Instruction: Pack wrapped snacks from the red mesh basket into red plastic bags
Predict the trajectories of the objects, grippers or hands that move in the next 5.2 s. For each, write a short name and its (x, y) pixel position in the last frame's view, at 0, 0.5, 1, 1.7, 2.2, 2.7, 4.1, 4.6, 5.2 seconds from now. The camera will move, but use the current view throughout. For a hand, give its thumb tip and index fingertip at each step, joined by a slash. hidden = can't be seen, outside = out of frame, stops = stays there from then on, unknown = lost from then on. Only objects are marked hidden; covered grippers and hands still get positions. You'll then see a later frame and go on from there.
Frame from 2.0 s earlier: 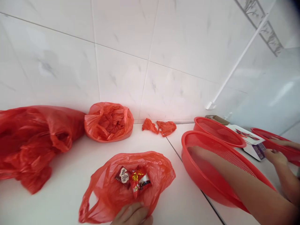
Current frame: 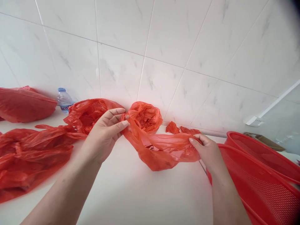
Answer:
red plastic bag: (159, 149) (147, 145) (160, 153) (155, 175) (165, 173) (164, 177) (160, 177) (140, 174) (111, 170)
left hand: (129, 121)/(126, 112) (130, 128)/(131, 113) (122, 124)/(127, 114) (155, 159)/(164, 156) (153, 152)/(157, 157) (154, 156)/(154, 159) unknown
right hand: (190, 138)/(190, 141) (186, 140)/(184, 138) (210, 134)/(209, 133) (153, 172)/(150, 152) (171, 146)/(158, 146) (167, 156)/(160, 141) (163, 190)/(153, 158) unknown

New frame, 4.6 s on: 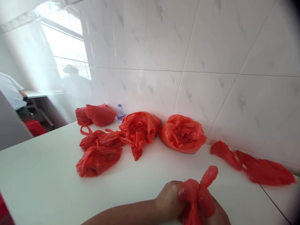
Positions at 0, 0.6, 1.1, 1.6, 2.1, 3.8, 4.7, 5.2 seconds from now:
red plastic bag: (180, 200) (151, 181) (116, 154) stops
red plastic bag: (225, 154) (225, 154) (225, 154) (225, 154) (222, 148) (200, 174) (196, 173) (205, 179)

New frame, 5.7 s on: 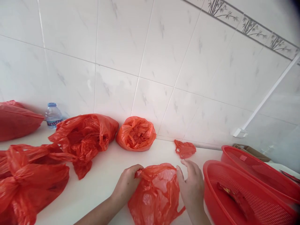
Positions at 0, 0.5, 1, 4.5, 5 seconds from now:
red plastic bag: (155, 194) (155, 180) (154, 189) hidden hidden
left hand: (138, 179)/(146, 176) (123, 151)/(126, 151) (133, 200)/(142, 187) unknown
right hand: (177, 169)/(178, 166) (160, 190)/(162, 170) (166, 181)/(165, 179) unknown

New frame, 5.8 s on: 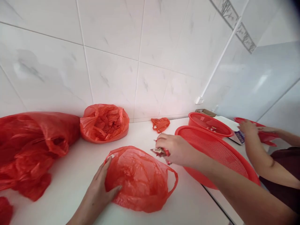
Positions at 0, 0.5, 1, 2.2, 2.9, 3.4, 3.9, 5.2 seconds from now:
red plastic bag: (138, 179) (142, 181) (137, 180) (129, 165) (135, 178) (132, 176) (129, 177) (130, 173)
handful of wrapped snacks: (162, 153) (135, 178) (135, 178) hidden hidden hidden hidden hidden
left hand: (118, 180)/(112, 157) (116, 186)/(112, 159) (116, 175)/(108, 155) (74, 116)/(91, 99) (129, 157)/(131, 147) (116, 146)/(113, 153) (119, 154)/(119, 157) unknown
right hand: (163, 151)/(160, 153) (151, 167)/(142, 161) (178, 185)/(177, 190) (169, 111)/(159, 116) (126, 134)/(132, 148) (127, 152)/(120, 149) (131, 140)/(123, 137) (125, 174)/(130, 179)

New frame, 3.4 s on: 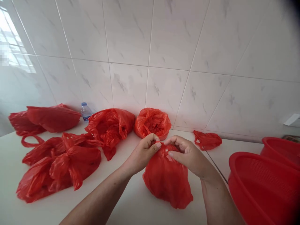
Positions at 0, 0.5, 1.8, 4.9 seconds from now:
red plastic bag: (167, 178) (163, 178) (162, 175) (61, 177)
left hand: (161, 143)/(158, 148) (162, 151)/(162, 154) unknown
right hand: (170, 152)/(163, 147) (174, 143)/(167, 138) (161, 173)/(165, 181) unknown

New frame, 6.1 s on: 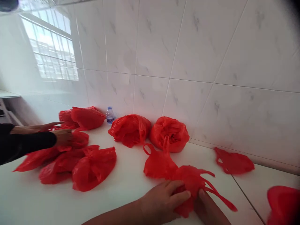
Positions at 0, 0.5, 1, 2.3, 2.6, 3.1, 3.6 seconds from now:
red plastic bag: (190, 184) (210, 182) (219, 193) (182, 183) stops
red plastic bag: (158, 164) (172, 169) (193, 155) (206, 159) (206, 159) (221, 167) hidden
left hand: (184, 217)/(190, 195) (184, 202)/(184, 175) (205, 168)/(208, 164) (179, 167)/(179, 163) (179, 167)/(180, 165) (180, 170)/(182, 169) (180, 171)/(183, 169)
right hand: (196, 184)/(183, 181) (211, 181)/(214, 182) (227, 177)/(221, 178) (206, 170)/(208, 164) (203, 174)/(205, 165) (213, 163)/(210, 164) unknown

